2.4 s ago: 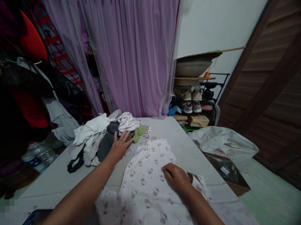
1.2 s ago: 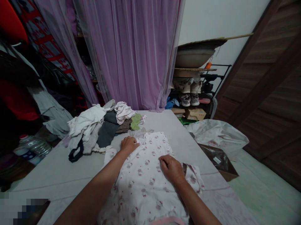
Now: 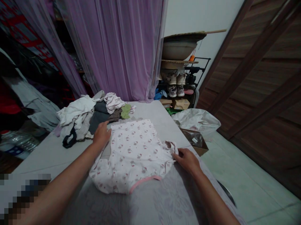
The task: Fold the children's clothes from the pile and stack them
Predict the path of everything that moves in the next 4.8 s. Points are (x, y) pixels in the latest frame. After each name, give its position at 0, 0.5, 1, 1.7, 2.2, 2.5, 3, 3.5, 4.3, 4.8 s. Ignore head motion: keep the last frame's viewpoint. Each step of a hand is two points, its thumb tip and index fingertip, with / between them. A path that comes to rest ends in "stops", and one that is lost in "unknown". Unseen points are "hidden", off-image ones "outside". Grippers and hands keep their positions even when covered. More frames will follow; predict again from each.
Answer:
white patterned long-sleeve child's shirt with pink collar: (135, 155) (135, 151) (136, 149) (135, 151) (133, 157) (134, 153) (137, 154) (136, 150) (139, 155) (141, 153)
left hand: (110, 130)/(109, 123) (154, 170)/(154, 155) (153, 171)/(152, 158) (125, 189)/(128, 186) (111, 202)/(117, 182) (88, 184)/(94, 185) (128, 156)/(131, 153) (153, 171)/(156, 158) (147, 130)/(150, 127) (147, 121)/(146, 120)
right hand: (173, 153)/(176, 152) (170, 142)/(169, 138) (183, 143)/(181, 137) (160, 177)/(159, 176) (166, 182)/(161, 181) (164, 178)/(163, 181) (170, 143)/(176, 136) (188, 142)/(187, 144) (163, 149)/(164, 151) (163, 149)/(164, 152)

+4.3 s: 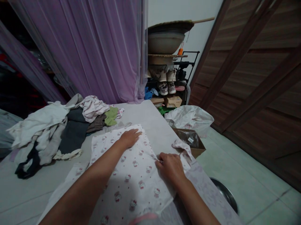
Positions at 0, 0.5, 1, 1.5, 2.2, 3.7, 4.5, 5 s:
white patterned long-sleeve child's shirt with pink collar: (129, 172) (131, 168) (131, 168) (131, 167) (129, 171) (127, 173) (122, 177) (122, 179)
left hand: (138, 137)/(142, 133) (137, 126)/(136, 125) (136, 124)/(137, 124) (139, 124)/(139, 124) (131, 143)/(133, 137) (119, 184)/(124, 174) (78, 176)/(81, 169) (92, 177)/(93, 173)
right hand: (158, 161)/(159, 162) (157, 161)/(158, 164) (159, 161)/(158, 164) (161, 160)/(159, 163) (160, 159)/(158, 161) (161, 162)/(161, 162) (160, 162)/(161, 162) (156, 162)/(153, 158)

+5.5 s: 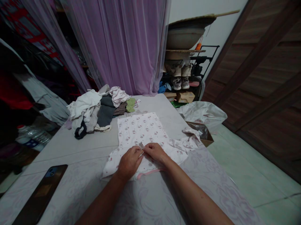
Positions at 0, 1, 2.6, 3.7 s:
white patterned long-sleeve child's shirt with pink collar: (142, 141) (143, 139) (143, 139) (143, 147)
left hand: (141, 155)/(144, 151) (142, 147)/(140, 149) (141, 144)/(145, 149) (100, 138)/(91, 129)

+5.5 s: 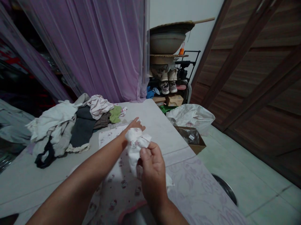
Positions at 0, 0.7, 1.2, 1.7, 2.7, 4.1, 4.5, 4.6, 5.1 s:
white patterned long-sleeve child's shirt with pink collar: (125, 172) (124, 167) (119, 170) (122, 168) (121, 161) (124, 169) (124, 171) (125, 170) (126, 169)
left hand: (142, 132)/(145, 133) (108, 135)/(114, 139) (104, 158)/(104, 156) (88, 158)/(91, 153) (119, 195)/(115, 206) (117, 182)/(119, 181) unknown
right hand: (140, 148)/(139, 147) (108, 162)/(108, 164) (125, 165)/(122, 166) (157, 190)/(154, 183) (156, 172)/(156, 175) (162, 197)/(157, 189) (160, 194)/(155, 193) (161, 195)/(154, 191) (160, 195)/(153, 196)

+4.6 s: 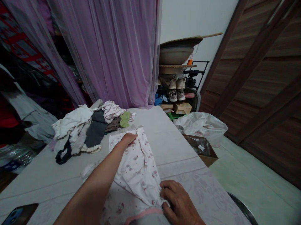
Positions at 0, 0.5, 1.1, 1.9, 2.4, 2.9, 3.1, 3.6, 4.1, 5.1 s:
white patterned long-sleeve child's shirt with pink collar: (132, 174) (133, 173) (131, 174) (130, 177) (127, 172) (133, 171) (133, 169) (132, 165) (130, 167) (132, 164)
left hand: (139, 136)/(136, 141) (136, 132)/(136, 133) (140, 141)/(136, 140) (137, 170)/(134, 171) (113, 141)/(110, 142) (119, 136)/(119, 132) (128, 154)/(130, 147) (135, 168)/(134, 168) (148, 205)/(149, 198) (148, 173)/(146, 160)
right hand: (168, 204)/(161, 199) (166, 204)/(159, 203) (159, 207)/(161, 209) (143, 140)/(146, 139) (141, 133)/(143, 133) (148, 132)/(150, 130) (151, 142)/(150, 139) (156, 204)/(156, 192) (167, 200)/(164, 200) (154, 161)/(153, 152)

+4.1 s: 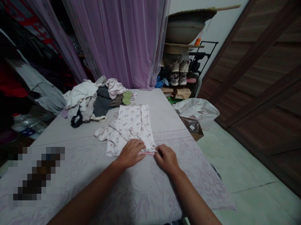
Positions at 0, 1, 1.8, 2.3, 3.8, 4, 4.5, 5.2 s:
left hand: (144, 154)/(145, 150) (145, 138)/(144, 130) (145, 131)/(145, 124) (151, 139)/(153, 131) (140, 136)/(140, 135) (140, 134)/(140, 133) (139, 133)/(140, 131) (142, 129)/(140, 130)
right hand: (158, 152)/(156, 152) (151, 130)/(150, 124) (148, 121)/(147, 117) (141, 117)/(140, 111) (151, 134)/(149, 127) (147, 139)/(145, 131) (146, 150)/(144, 141) (149, 125)/(152, 127)

